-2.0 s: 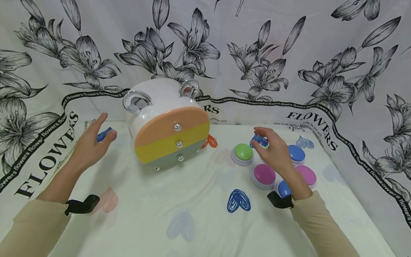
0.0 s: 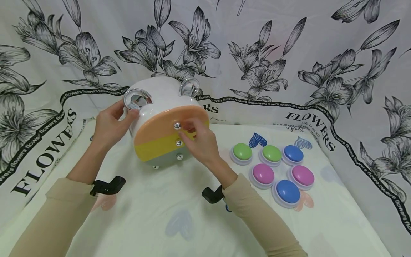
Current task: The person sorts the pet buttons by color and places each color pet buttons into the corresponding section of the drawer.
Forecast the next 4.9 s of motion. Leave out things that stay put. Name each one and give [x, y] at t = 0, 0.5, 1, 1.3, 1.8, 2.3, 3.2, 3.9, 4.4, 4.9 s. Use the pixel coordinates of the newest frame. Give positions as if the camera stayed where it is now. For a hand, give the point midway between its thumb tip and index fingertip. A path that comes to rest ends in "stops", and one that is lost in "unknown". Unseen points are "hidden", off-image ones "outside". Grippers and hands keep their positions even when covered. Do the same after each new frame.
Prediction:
orange drawer with silver knob: [171, 123] [170, 123] [170, 123] [170, 123] [173, 127] [175, 134] [180, 141] [182, 144] stops
right hand: [177, 129] [171, 127] [171, 125] [172, 125] [177, 132] [182, 139] [189, 151] [192, 159] [193, 162] [192, 164]

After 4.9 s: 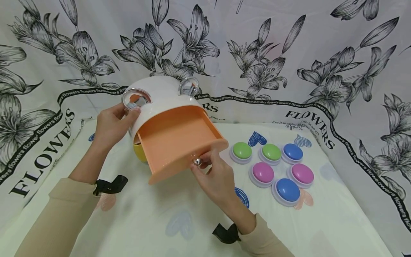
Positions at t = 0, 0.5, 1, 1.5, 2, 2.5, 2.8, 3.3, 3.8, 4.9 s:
pink pet button: [263, 174] [263, 174] [263, 174] [263, 174] [263, 174] [262, 173] [262, 173] [264, 172] [267, 164] [260, 136]
right hand: [192, 163] [205, 163] [243, 155] [257, 162] [259, 169] [257, 172] [257, 173] [257, 170] [261, 162] [255, 133]

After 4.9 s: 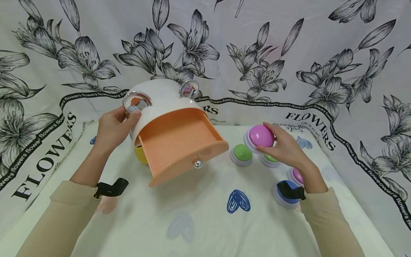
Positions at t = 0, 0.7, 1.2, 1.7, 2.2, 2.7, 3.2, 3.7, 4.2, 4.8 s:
pink pet button: [259, 138] [243, 123] [226, 118] [204, 120] [184, 130] [166, 138] [160, 143] [161, 143] stops
right hand: [256, 135] [239, 122] [222, 117] [198, 119] [178, 128] [160, 137] [153, 142] [154, 142] [152, 138] [166, 128]

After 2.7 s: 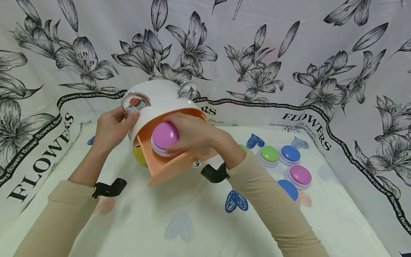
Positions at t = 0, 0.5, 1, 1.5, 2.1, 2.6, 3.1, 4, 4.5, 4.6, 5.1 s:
right hand: [159, 138] [152, 142] [153, 142] [151, 139] [165, 128] [207, 124] [247, 129] [293, 154] [297, 169] [297, 170] [298, 175]

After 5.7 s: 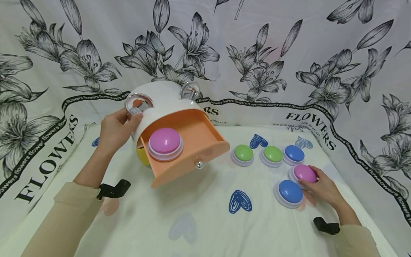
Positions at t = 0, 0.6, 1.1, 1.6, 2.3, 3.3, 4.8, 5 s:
pink pet button: [303, 175] [301, 163] [290, 149] [273, 139] [250, 128] [213, 120] [194, 130] [194, 131]
right hand: [302, 174] [301, 161] [288, 148] [270, 138] [246, 126] [209, 118] [188, 129] [188, 129]

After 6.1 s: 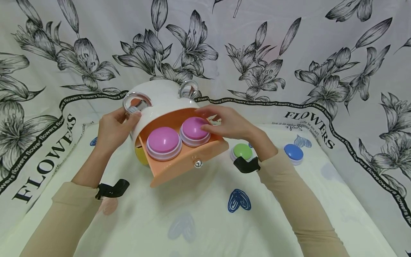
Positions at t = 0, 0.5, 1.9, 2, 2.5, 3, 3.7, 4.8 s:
orange drawer with silver knob: [184, 150] [184, 150] [184, 150] [184, 150] [184, 150] [181, 148] [176, 140] [169, 128]
right hand: [194, 121] [207, 125] [196, 167] [194, 167] [192, 164] [189, 161] [182, 145] [172, 130]

